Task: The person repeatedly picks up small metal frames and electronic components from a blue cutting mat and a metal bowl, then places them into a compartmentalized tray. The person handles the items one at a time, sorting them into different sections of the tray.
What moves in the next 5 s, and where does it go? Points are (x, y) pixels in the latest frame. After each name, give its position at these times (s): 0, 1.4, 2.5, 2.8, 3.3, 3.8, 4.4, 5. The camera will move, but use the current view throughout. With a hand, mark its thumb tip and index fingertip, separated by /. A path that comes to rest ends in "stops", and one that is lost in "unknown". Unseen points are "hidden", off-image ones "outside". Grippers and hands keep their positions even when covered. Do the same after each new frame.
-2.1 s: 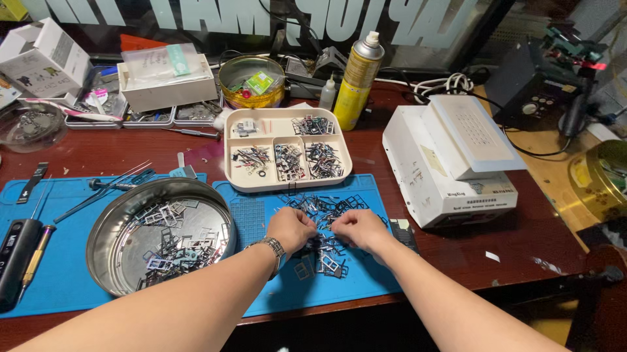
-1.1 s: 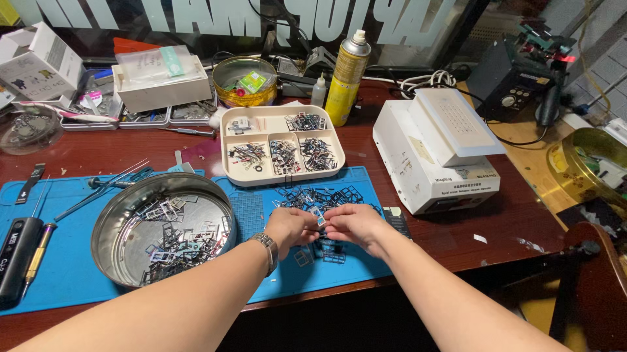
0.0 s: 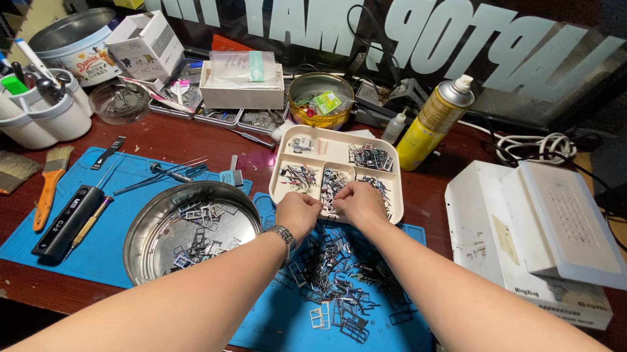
tiny metal button piece: hidden hidden hidden hidden (350, 252) (363, 217) (368, 194) hidden
left hand: (319, 206)/(319, 207) (336, 275)/(338, 268) (335, 272)/(338, 269) (335, 268)/(335, 266) (346, 250)/(346, 254) (362, 219)/(360, 216) (348, 207)/(349, 211) (345, 280)/(348, 275)
right hand: (336, 204)/(340, 202) (363, 296)/(369, 283) (351, 286)/(359, 281) (357, 279)/(364, 281) (357, 250)/(354, 246) (372, 214)/(369, 216) (372, 192)/(370, 199) (369, 289)/(372, 284)

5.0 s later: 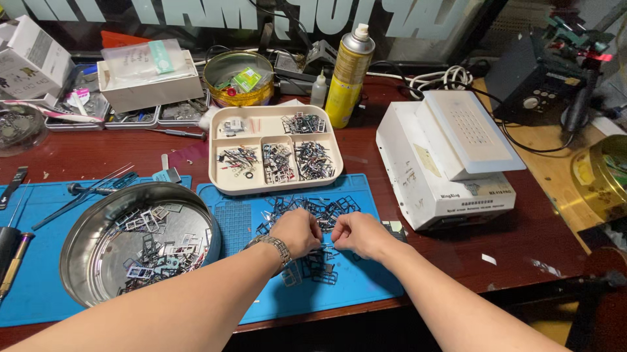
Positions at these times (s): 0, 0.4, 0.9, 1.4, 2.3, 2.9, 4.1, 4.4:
tiny dark metal component: hidden hidden hidden hidden (327, 223) (311, 195) (313, 165) hidden
left hand: (314, 245)/(316, 241) (319, 250)/(318, 242) (320, 247)/(320, 242) (318, 249)/(318, 246) (328, 217)/(323, 224) (310, 198)/(306, 203) (306, 168)/(301, 166) (302, 167)/(304, 167)
right hand: (338, 246)/(339, 241) (340, 249)/(344, 245) (337, 250)/(343, 249) (336, 250)/(341, 249) (333, 215)/(330, 221) (317, 194)/(312, 196) (320, 163)/(318, 163) (328, 164)/(324, 165)

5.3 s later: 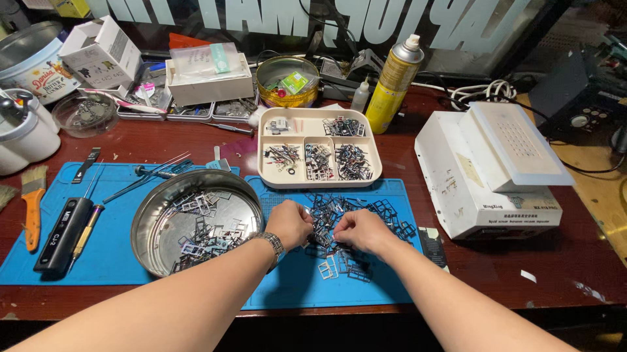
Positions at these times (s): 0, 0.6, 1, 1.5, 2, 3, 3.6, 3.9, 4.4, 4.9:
tiny metal button piece: (331, 233) (328, 218) (327, 203) (324, 176) hidden hidden hidden hidden hidden hidden
small silver metal piece: hidden hidden hidden hidden hidden (327, 256) (333, 218) (329, 201) (320, 177) (321, 170)
left hand: (308, 227)/(309, 228) (325, 215)/(325, 219) (328, 208)/(326, 213) (309, 186)/(311, 191) (314, 197)/(317, 200) (319, 260)/(318, 260) (329, 219)/(326, 225) (326, 203)/(324, 203) (313, 174)/(313, 176) (309, 173)/(310, 172)
right hand: (334, 238)/(337, 237) (335, 220)/(333, 218) (331, 206)/(330, 202) (328, 178)/(331, 177) (329, 189)/(328, 187) (330, 269)/(343, 261) (340, 215)/(339, 218) (334, 204)/(335, 203) (326, 177)/(326, 177) (329, 173)/(326, 169)

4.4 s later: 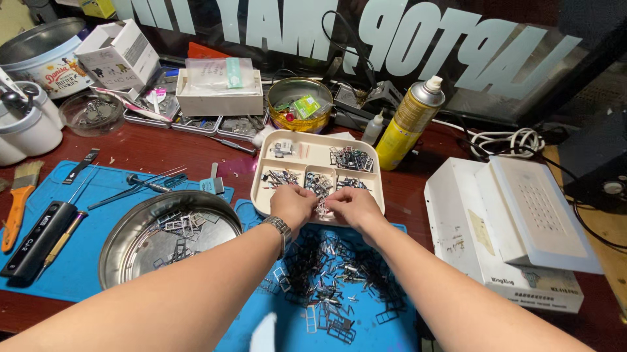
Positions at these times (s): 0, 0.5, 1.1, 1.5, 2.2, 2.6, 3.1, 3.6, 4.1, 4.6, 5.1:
small metal SIM tray frame: hidden hidden hidden hidden hidden (332, 289) (342, 250) (343, 212) (341, 188) (350, 178) hidden
left hand: (314, 198)/(314, 201) (312, 196)/(312, 195) (320, 207)/(319, 205) (303, 225)/(303, 226) (320, 287)/(326, 278) (322, 289)/(324, 279) (341, 248)/(339, 251) (341, 207)/(339, 209) (340, 185)/(336, 187) (342, 181)/(345, 180) (345, 188)/(346, 191)
right hand: (327, 204)/(328, 203) (332, 201)/(329, 196) (326, 211)/(328, 209) (319, 243)/(324, 241) (338, 305)/(349, 288) (329, 306)/(345, 289) (343, 257)/(348, 250) (351, 206)/(349, 204) (346, 190)/(344, 185) (357, 184)/(353, 174) (350, 192)/(347, 187)

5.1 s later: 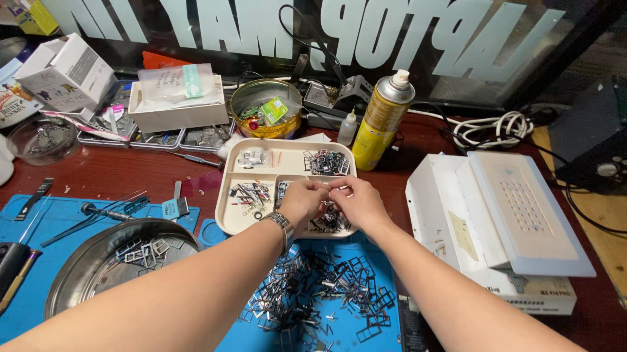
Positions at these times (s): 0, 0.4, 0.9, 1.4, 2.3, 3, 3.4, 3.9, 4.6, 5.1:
tiny dark metal component: hidden hidden hidden hidden (327, 241) (331, 224) (344, 199) hidden hidden hidden
left hand: (329, 189)/(331, 192) (322, 218)/(323, 224) (305, 266)/(309, 264) (310, 262)/(305, 262) (314, 239)/(317, 231) (316, 216)/(328, 216) (334, 205)/(342, 197) (343, 211)/(345, 217) (360, 268)/(360, 272) (360, 264)/(360, 268)
right hand: (333, 194)/(331, 189) (345, 233)/(348, 232) (336, 281)/(334, 270) (336, 276)/(345, 275) (338, 241)/(337, 232) (338, 228)/(338, 224) (349, 201)/(349, 195) (368, 206)/(366, 210) (376, 289)/(397, 274) (379, 277)/(384, 280)

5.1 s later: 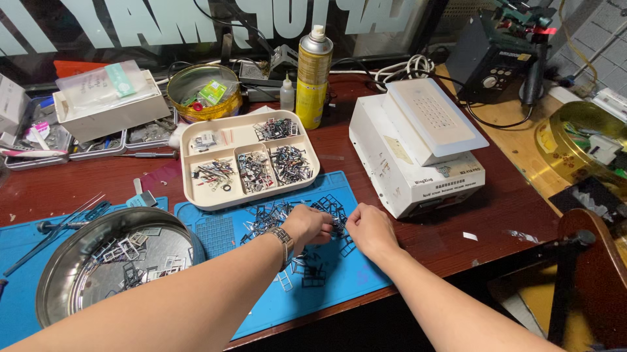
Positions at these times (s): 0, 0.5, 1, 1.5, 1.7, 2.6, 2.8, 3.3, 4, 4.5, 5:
small black SIM tray frame: hidden hidden hidden hidden (338, 222) (314, 203) (295, 197) (264, 187) (267, 161) (286, 152) hidden
left hand: (331, 217)/(332, 221) (312, 209)/(311, 212) (320, 217)/(319, 215) (318, 217)/(318, 213) (316, 220)/(314, 214) (312, 208)/(311, 206) (296, 199)/(294, 199) (261, 190)/(260, 189) (266, 162)/(269, 169) (281, 150)/(283, 150) (289, 160)/(293, 160)
right hand: (349, 221)/(354, 223) (355, 207)/(354, 202) (343, 226)/(352, 216) (341, 230)/(354, 214) (347, 223)/(349, 220) (324, 197)/(322, 200) (319, 191)/(318, 197) (268, 185)/(275, 195) (270, 167)/(266, 168) (290, 147)/(290, 144) (299, 144)/(298, 146)

